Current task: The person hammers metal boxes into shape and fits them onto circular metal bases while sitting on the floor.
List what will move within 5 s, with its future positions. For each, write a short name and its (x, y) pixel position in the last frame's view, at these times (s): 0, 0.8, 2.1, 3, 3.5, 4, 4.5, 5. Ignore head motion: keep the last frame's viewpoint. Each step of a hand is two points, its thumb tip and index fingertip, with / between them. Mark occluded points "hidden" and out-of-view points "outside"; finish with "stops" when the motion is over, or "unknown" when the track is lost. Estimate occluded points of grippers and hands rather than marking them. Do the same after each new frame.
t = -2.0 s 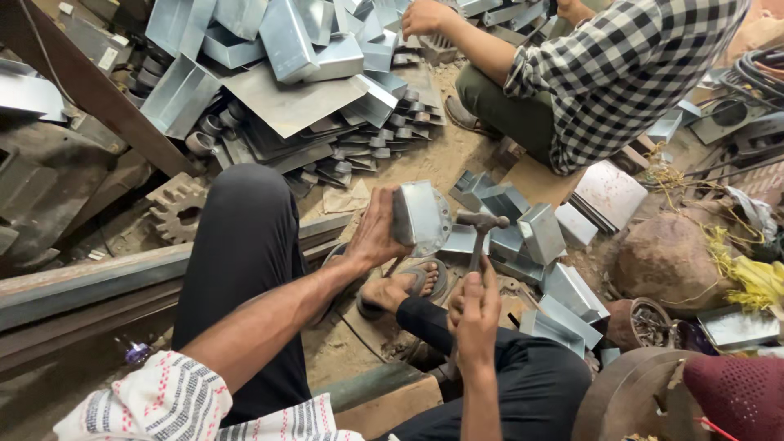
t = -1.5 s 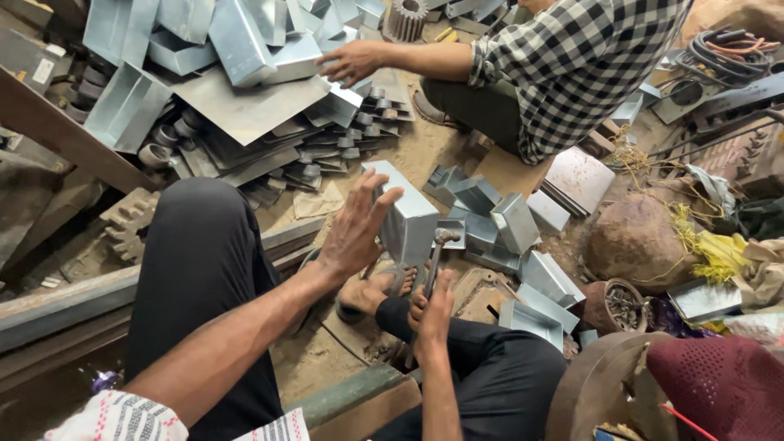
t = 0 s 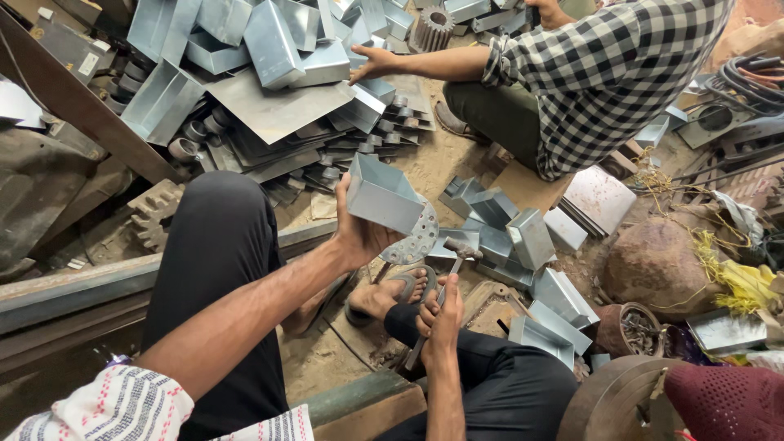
hammer: (453, 272) hidden (409, 253) (379, 299) (379, 299) (379, 299) hidden hidden
galvanized metal box: (383, 196) (273, 51) hidden hidden hidden hidden hidden hidden
galvanized metal box: (530, 239) (530, 239) (530, 239) (529, 240) (539, 250) (453, 233) (415, 255) (412, 255)
left hand: (340, 170)/(407, 187) (262, 59)/(264, 69) (425, 198)/(427, 212) (380, 241)/(386, 244) (403, 232)/(408, 236) (438, 213)/(425, 203) (435, 257)/(395, 224) (431, 259)/(393, 224)
right hand: (458, 276)/(438, 281) (444, 233)/(430, 239) (408, 271)/(442, 260) (529, 237)/(501, 233) (536, 260)/(528, 246) (462, 268)/(449, 258) (427, 290)/(435, 274) (414, 289)/(426, 277)

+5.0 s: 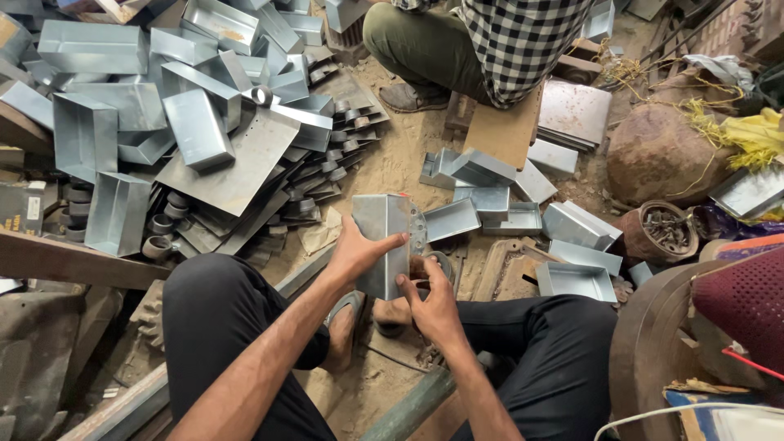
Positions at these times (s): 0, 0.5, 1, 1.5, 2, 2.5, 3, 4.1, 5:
hammer: hidden hidden hidden hidden hidden hidden hidden (454, 222) (431, 232)
galvanized metal box: (381, 244) (381, 245) (382, 246) (382, 247) (379, 247) (376, 236) (380, 233) (365, 229) (364, 240)
left hand: (403, 239)/(358, 221) (404, 240)/(357, 220) (403, 242)/(358, 221) (404, 242)/(356, 220) (400, 237)/(348, 219) (397, 226)/(349, 209) (394, 218)/(361, 207) (392, 236)/(371, 207) (374, 241)/(372, 224)
right hand: (398, 276)/(407, 259) (395, 277)/(403, 262) (395, 278)/(403, 264) (395, 279)/(403, 265) (400, 274)/(410, 260) (399, 285)/(413, 265) (418, 265)/(416, 273) (449, 253)/(443, 259) (433, 265)/(438, 270)

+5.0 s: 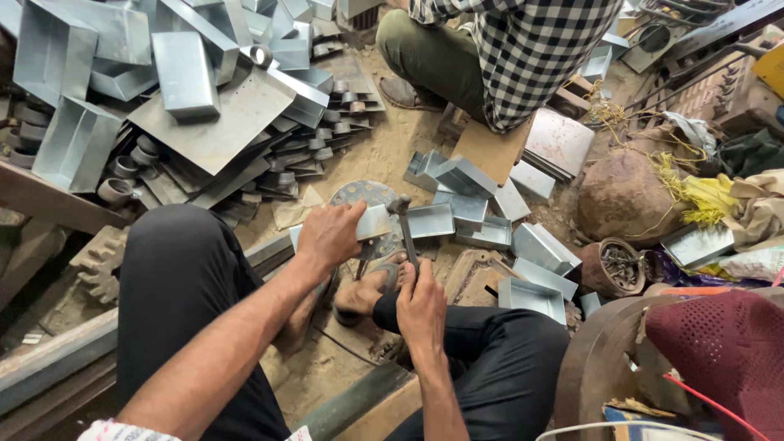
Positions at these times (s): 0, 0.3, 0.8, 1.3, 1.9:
hammer: (407, 235) (396, 236) (400, 236) (401, 238) (535, 257)
right hand: (407, 265)/(410, 271) (400, 267)/(407, 268) (399, 267)/(400, 267) (403, 268)/(405, 271) (455, 274)/(448, 274)

